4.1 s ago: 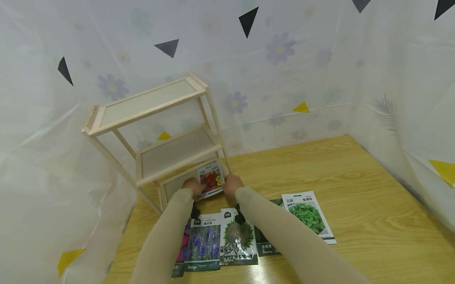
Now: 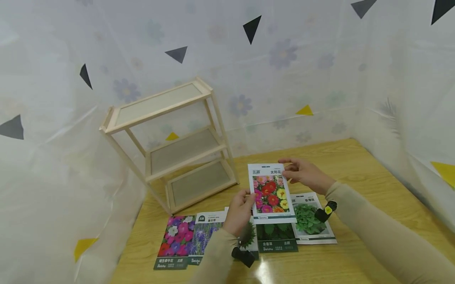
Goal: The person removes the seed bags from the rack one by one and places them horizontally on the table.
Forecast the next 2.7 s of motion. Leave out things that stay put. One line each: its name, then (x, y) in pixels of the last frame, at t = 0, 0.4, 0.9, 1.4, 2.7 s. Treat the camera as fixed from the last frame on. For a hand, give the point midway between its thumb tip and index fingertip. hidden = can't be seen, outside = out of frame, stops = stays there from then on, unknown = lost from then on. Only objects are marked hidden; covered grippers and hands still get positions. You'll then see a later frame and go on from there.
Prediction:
white seed packet with red, pink and yellow flowers: (271, 193) (283, 192) (298, 189) (314, 191) (340, 207)
left hand: (258, 194) (268, 195) (288, 205) (303, 213) (337, 232)
right hand: (282, 166) (292, 165) (308, 162) (322, 162) (343, 186)

